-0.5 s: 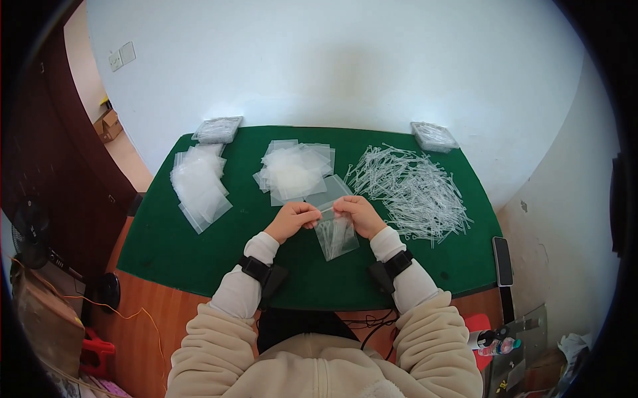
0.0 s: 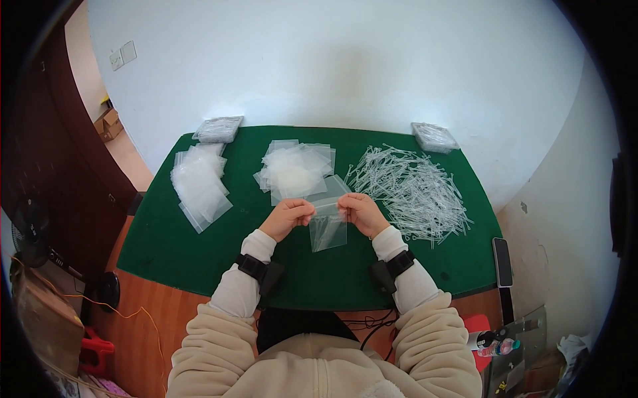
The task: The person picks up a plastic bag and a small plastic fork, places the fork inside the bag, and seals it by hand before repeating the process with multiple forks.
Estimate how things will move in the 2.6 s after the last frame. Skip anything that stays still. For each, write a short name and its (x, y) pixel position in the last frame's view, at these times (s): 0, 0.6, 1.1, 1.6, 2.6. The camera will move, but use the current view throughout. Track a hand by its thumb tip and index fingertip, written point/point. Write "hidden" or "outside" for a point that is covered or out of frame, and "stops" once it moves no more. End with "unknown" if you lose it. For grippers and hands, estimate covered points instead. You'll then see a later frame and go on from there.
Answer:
clear zip bag with small forks: (328, 226) (328, 249) (333, 248) (338, 232) (328, 237)
left hand: (310, 208)/(313, 212) (319, 223)/(319, 229) (325, 222)/(325, 228) (319, 215)/(321, 220) (315, 216)/(316, 222)
right hand: (341, 201)/(340, 206) (325, 219)/(327, 223) (326, 215)/(328, 220) (340, 200)/(342, 207) (331, 220)/(332, 226)

